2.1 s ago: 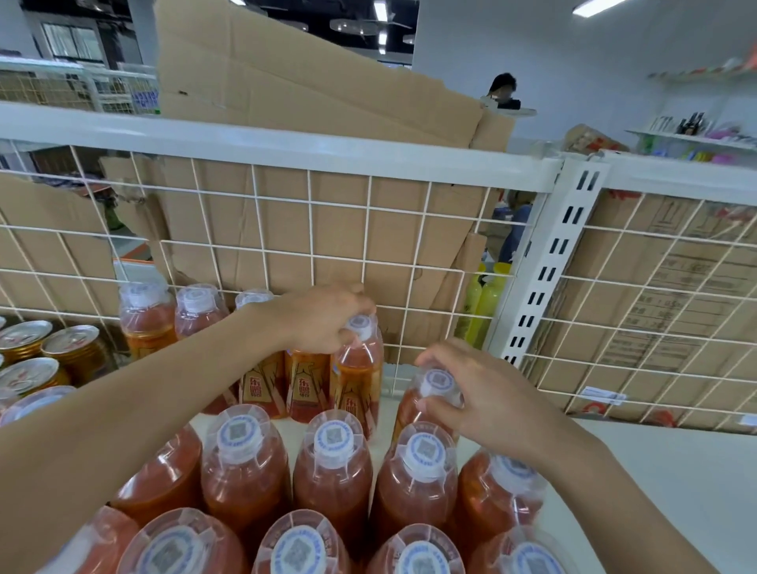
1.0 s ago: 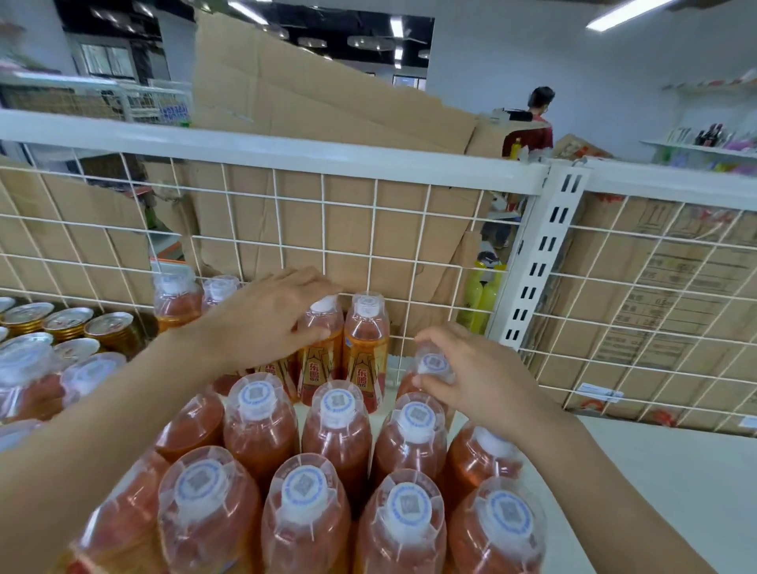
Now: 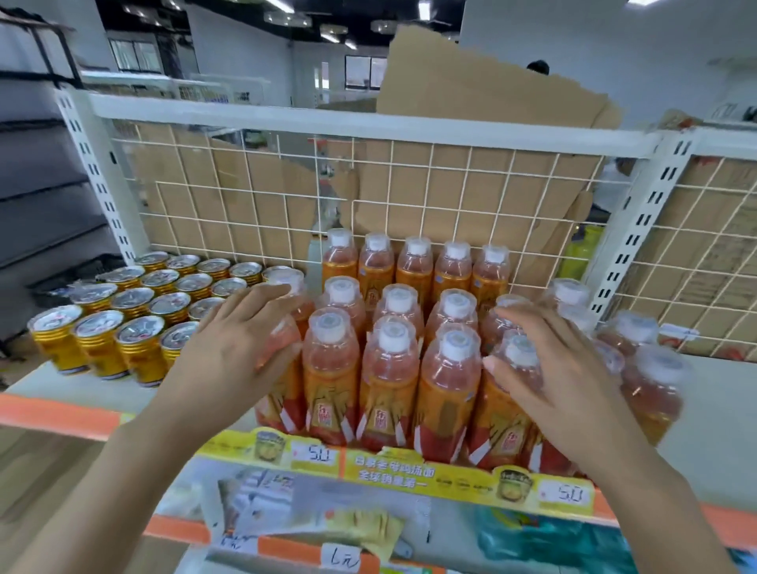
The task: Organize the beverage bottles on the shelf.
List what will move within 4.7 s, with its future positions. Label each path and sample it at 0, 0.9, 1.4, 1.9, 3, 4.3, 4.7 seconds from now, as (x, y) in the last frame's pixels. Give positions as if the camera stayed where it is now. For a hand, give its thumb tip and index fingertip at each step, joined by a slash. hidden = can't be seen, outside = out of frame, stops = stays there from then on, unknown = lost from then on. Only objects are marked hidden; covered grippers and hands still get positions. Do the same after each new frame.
orange drink bottle: (287, 296) (288, 301) (303, 301) (327, 296) (332, 298) stops
orange drink bottle: (342, 303) (337, 304) (351, 310) (370, 302) (370, 300) (371, 306) (371, 306)
left hand: (300, 342)/(303, 305) (293, 293)/(300, 261) (309, 275)/(317, 255) (336, 261)/(349, 244) (333, 285)/(353, 244) (340, 264)/(364, 233) (409, 284)/(419, 268)
right hand: (489, 354)/(490, 313) (330, 297)/(316, 269) (351, 287)/(341, 265) (370, 272)/(358, 253) (367, 282)/(361, 249) (441, 285)/(455, 251) (459, 293)/(453, 256)

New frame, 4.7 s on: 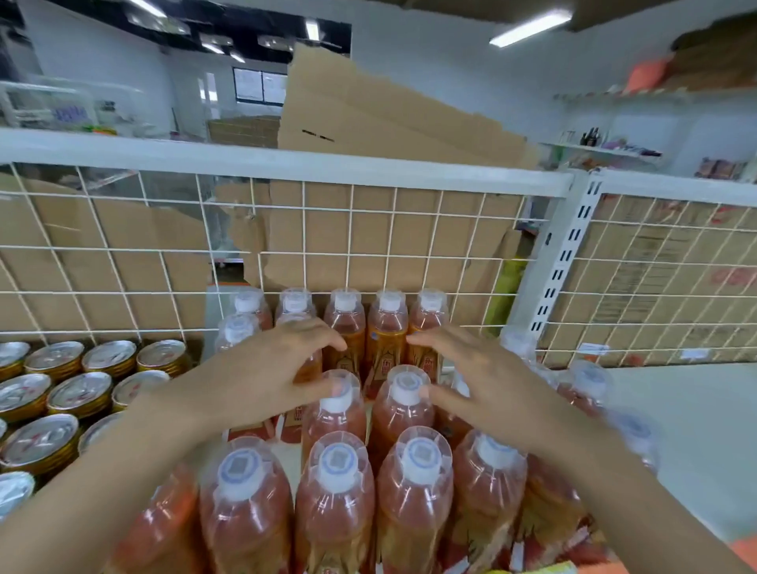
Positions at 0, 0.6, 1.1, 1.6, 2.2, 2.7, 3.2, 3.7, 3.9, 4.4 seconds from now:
orange drink bottle: (334, 412) (337, 411) (350, 401) (356, 386) (352, 375) (350, 374) (351, 374) (363, 380) stops
orange drink bottle: (401, 408) (400, 409) (403, 390) (404, 376) (403, 375) (397, 373) (397, 372) (401, 372) (401, 372) (405, 379)
orange drink bottle: (454, 408) (454, 408) (454, 408) (454, 408) (454, 408) (454, 408) (454, 408) (454, 408) (464, 406) (465, 388)
left hand: (352, 388)/(357, 347) (348, 409)/(351, 358) (361, 378)/(366, 341) (371, 352)/(371, 320) (362, 339)/(355, 310) (359, 338)/(351, 309) (363, 342)/(359, 306) (393, 331)/(401, 295) (421, 340)/(427, 300) (423, 336)/(421, 308)
right hand: (414, 380)/(398, 329) (393, 409)/(366, 364) (398, 370)/(378, 336) (402, 346)/(384, 318) (391, 351)/(393, 316) (401, 345)/(376, 315) (399, 346)/(375, 311) (451, 343)/(441, 310) (452, 381)/(436, 351) (458, 379)/(438, 342)

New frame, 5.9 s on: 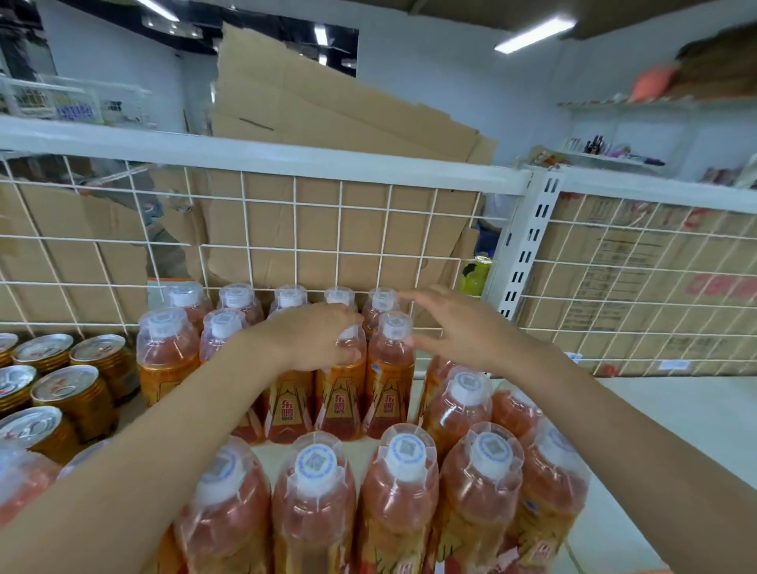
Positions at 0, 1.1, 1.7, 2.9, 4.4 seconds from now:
orange drink bottle: (341, 385) (342, 340) stops
orange drink bottle: (37, 536) (37, 536) (37, 536) (133, 432) (164, 421)
orange drink bottle: (222, 509) (222, 509) (222, 509) (196, 429) (163, 433)
left hand: (365, 346)/(373, 305) outside outside (147, 395)/(150, 335) (170, 445)/(152, 373)
right hand: (401, 335)/(392, 284) outside/(488, 557) (203, 569)/(209, 475) (192, 385)/(196, 343) (186, 400)/(204, 331)

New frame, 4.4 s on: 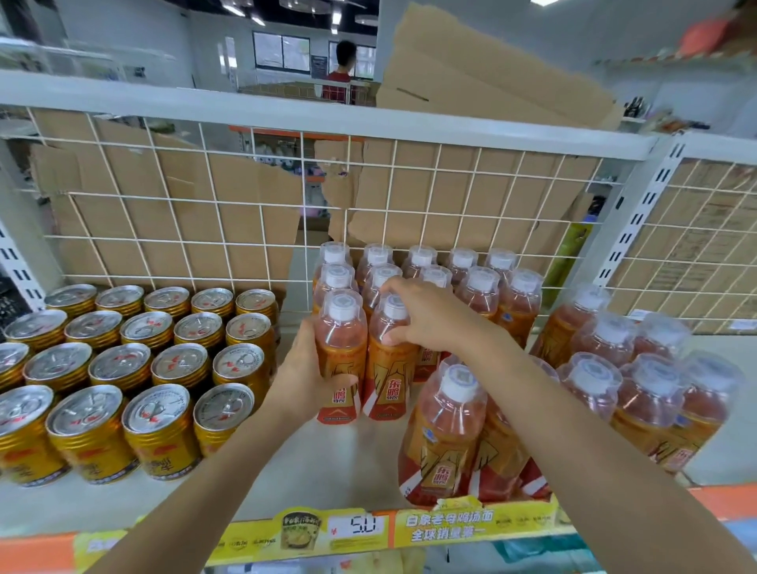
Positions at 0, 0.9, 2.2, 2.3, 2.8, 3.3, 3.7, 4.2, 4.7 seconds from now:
orange drink bottle: (442, 432) (444, 432) (457, 374) (452, 370) (443, 358) (441, 356) stops
orange drink bottle: (503, 444) (508, 433) (504, 359) (502, 357) (498, 357) (492, 356) (491, 354) (500, 362) (500, 362)
left hand: (356, 374)/(329, 318) (471, 429)/(481, 350) (482, 361)/(484, 309) (475, 353)/(478, 303) (459, 335)/(465, 286) (459, 335)/(463, 285) (464, 336)/(468, 284) (482, 337)/(491, 281) (529, 323)/(530, 270)
right hand: (381, 337)/(379, 282) (504, 409)/(485, 338) (504, 335)/(491, 301) (502, 333)/(487, 301) (506, 334)/(484, 304) (499, 343)/(471, 302) (500, 339)/(473, 296) (543, 313)/(533, 291) (555, 369)/(548, 331)

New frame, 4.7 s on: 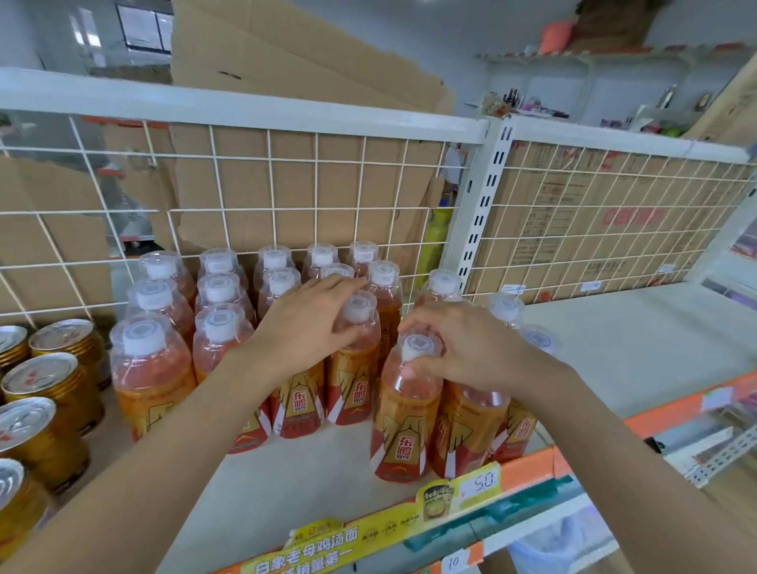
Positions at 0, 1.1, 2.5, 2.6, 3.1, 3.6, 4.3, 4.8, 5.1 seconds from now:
orange drink bottle: (407, 406) (407, 387) (408, 347) (405, 345) stops
orange drink bottle: (467, 420) (467, 420) (467, 420) (467, 420) (467, 420) (467, 420) (470, 400) (427, 407) (346, 432)
orange drink bottle: (520, 396) (520, 396) (520, 396) (520, 396) (520, 396) (520, 396) (544, 396) (512, 402) (448, 420)
left hand: (373, 320)/(372, 263) (438, 376)/(438, 307) (433, 316)/(425, 267) (428, 314)/(423, 267) (422, 317)/(435, 274) (411, 330)/(402, 287) (503, 434)/(460, 361) (454, 441)/(408, 381) (377, 463)/(334, 407)
right hand: (396, 367)/(393, 326) (441, 332)/(427, 291) (432, 292)/(417, 261) (433, 289)/(417, 264) (435, 286)/(411, 267) (445, 283)/(428, 260) (517, 387)/(532, 319) (494, 419)/(505, 362) (430, 441)/(439, 377)

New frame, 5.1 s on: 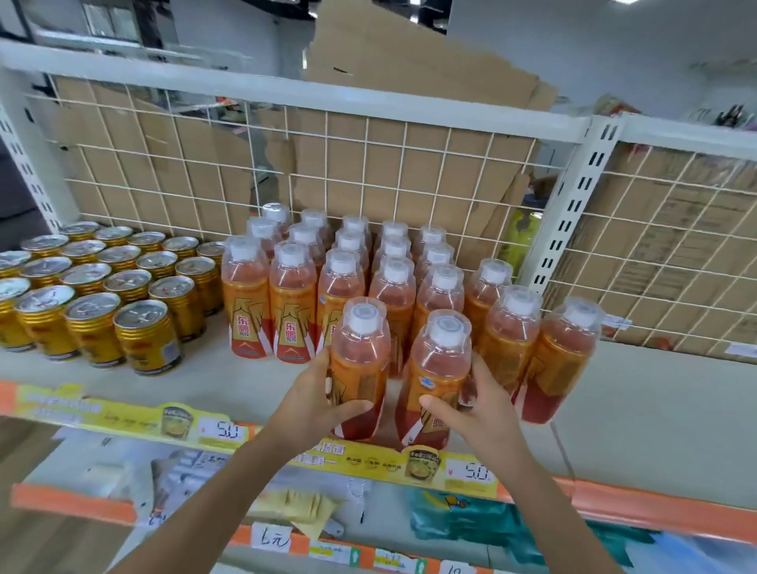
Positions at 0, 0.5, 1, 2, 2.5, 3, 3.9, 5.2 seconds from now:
orange drink bottle: (357, 368) (238, 343) (217, 333) (225, 336) (230, 329) (233, 326) (219, 323) (219, 323)
orange drink bottle: (434, 379) (296, 348) (285, 341) (283, 338) (292, 334) (284, 333) (274, 331) (274, 331)
orange drink bottle: (506, 341) (506, 341) (506, 341) (506, 341) (506, 341) (506, 341) (506, 341) (434, 369)
orange drink bottle: (557, 360) (557, 360) (557, 360) (557, 360) (557, 360) (557, 360) (557, 360) (500, 382)
left hand: (372, 401)/(352, 343) (249, 369)/(235, 316) (222, 366)/(209, 321) (226, 374)/(216, 323) (227, 372)/(225, 319) (229, 369)/(223, 316) (383, 386)/(404, 350) (449, 416)/(410, 324)
right hand: (418, 397)/(445, 346) (274, 362)/(306, 309) (253, 377)/(287, 329) (242, 370)/(304, 343) (268, 374)/(310, 339) (259, 373)/(310, 334) (549, 453)/(567, 417) (480, 414)/(510, 372)

